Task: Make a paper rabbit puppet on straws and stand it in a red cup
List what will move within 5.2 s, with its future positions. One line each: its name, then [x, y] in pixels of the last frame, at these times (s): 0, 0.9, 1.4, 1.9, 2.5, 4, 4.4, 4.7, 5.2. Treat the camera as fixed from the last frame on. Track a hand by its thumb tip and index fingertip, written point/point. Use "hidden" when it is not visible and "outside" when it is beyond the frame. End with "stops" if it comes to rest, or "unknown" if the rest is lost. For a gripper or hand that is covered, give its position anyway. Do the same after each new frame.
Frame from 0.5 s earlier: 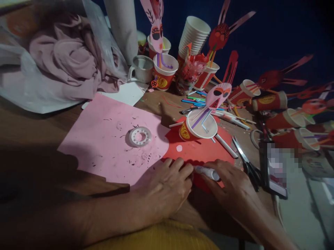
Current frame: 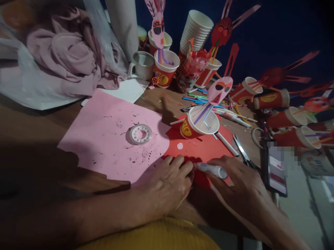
white glue stick: [211, 169] [205, 172] [208, 171] [215, 164] [205, 155] [189, 147] [190, 146] [197, 155] [193, 161]
left hand: [190, 185]/[183, 182] [189, 184]/[183, 183] [191, 186]/[185, 181] [191, 188]/[186, 181] [182, 180]/[181, 169] [178, 174]/[171, 168] [179, 174]/[171, 169] [176, 171]/[170, 169] [169, 175]/[173, 166]
right hand: [209, 170]/[206, 165] [204, 170]/[201, 170] [208, 170]/[204, 169] [214, 165]/[211, 164] [203, 158]/[202, 150] [185, 146]/[188, 146] [186, 147]/[188, 143] [193, 156]/[194, 153] [192, 161]/[190, 159]

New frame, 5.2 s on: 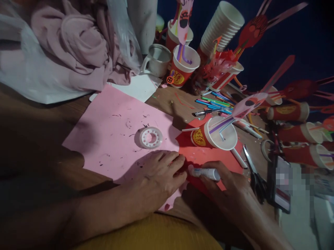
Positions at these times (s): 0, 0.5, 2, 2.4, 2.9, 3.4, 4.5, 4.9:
white glue stick: [205, 173] [218, 171] [202, 174] [202, 171] [221, 168] [262, 176] [221, 185] [228, 203]
left hand: [177, 183]/[182, 173] [177, 193]/[181, 176] [177, 188]/[176, 180] [175, 190]/[174, 181] [176, 181]/[184, 173] [175, 171]/[191, 168] [244, 205]/[225, 181] [255, 224]/[232, 197]
right hand: [204, 174]/[202, 170] [213, 172]/[211, 168] [200, 176]/[201, 171] [202, 172]/[202, 170] [222, 169]/[219, 167] [288, 174]/[260, 183] [250, 213]/[219, 199] unknown

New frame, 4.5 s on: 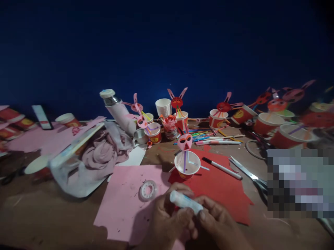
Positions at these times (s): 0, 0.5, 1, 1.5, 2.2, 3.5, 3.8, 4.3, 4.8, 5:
white glue stick: [186, 202] [177, 210] [181, 214] [182, 216] [152, 180] [152, 164] stops
small pink paper circle: [203, 207] [203, 207] [203, 207] [203, 207] [203, 207] [206, 210] [199, 220] [197, 219] [195, 213] [194, 211]
left hand: [194, 208]/[192, 199] [181, 212]/[186, 206] [184, 218]/[190, 218] [183, 217]/[187, 215] [158, 183]/[158, 177] [150, 173]/[149, 158] [189, 215]/[194, 217] [195, 216]/[199, 218] [193, 208]/[197, 217] [192, 206]/[196, 219]

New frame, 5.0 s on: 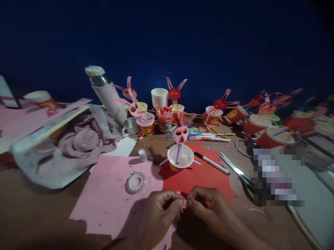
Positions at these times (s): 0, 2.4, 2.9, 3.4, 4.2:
white marker with black tip: [212, 163] hidden [219, 220] [221, 221] [221, 222]
small pink paper circle: [184, 203] [177, 193] [179, 191] [183, 192] [182, 195]
left hand: [182, 199]/[185, 211] [170, 191]/[174, 193] [178, 194]/[182, 191] [181, 195]/[185, 195] [180, 196]/[182, 198]

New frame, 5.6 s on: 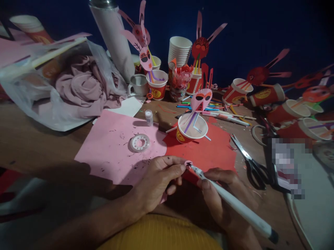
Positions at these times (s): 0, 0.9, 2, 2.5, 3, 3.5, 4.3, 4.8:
white marker with black tip: [233, 203] [233, 206] [242, 188] [227, 181] [228, 183] [248, 150] [232, 147] [231, 148]
small pink paper circle: [188, 164] [188, 164] [189, 165] [194, 171] [200, 171] [221, 143] [213, 139] [214, 140]
left hand: [185, 165]/[186, 168] [185, 164]/[186, 166] [188, 166]/[189, 168] [193, 172]/[193, 174] [194, 173]/[193, 162] [211, 155]/[210, 144] [214, 145]/[212, 143] [216, 142]/[214, 144]
right hand: [206, 179]/[206, 178] [205, 183]/[205, 182] [218, 170]/[216, 161] [204, 171]/[209, 161] [208, 170]/[213, 163] [230, 142]/[235, 136] [219, 139]/[224, 133] [219, 140]/[224, 133]

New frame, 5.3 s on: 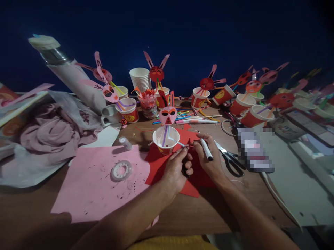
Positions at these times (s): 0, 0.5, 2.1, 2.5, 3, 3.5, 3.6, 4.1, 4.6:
white marker with black tip: [206, 149] [199, 151] [195, 148] [198, 145] [201, 146] [200, 191] [189, 196] [193, 188] [186, 181]
red cup with pink rabbit puppet: [166, 140] [167, 141] [170, 142] [174, 140] stops
left hand: [189, 148]/[188, 149] [188, 150]/[187, 151] [187, 153]/[187, 155] [187, 162]/[187, 161] [152, 167]/[155, 165] [154, 180]/[159, 181] [157, 183]/[163, 185] [156, 191]/[163, 190] [157, 192]/[161, 192]
right hand: [195, 143]/[196, 137] [191, 147]/[190, 139] [187, 145]/[186, 138] [193, 144]/[190, 134] [194, 142]/[195, 134] [189, 181]/[181, 179] [183, 188]/[173, 185] [182, 184]/[176, 181] [174, 176]/[175, 181]

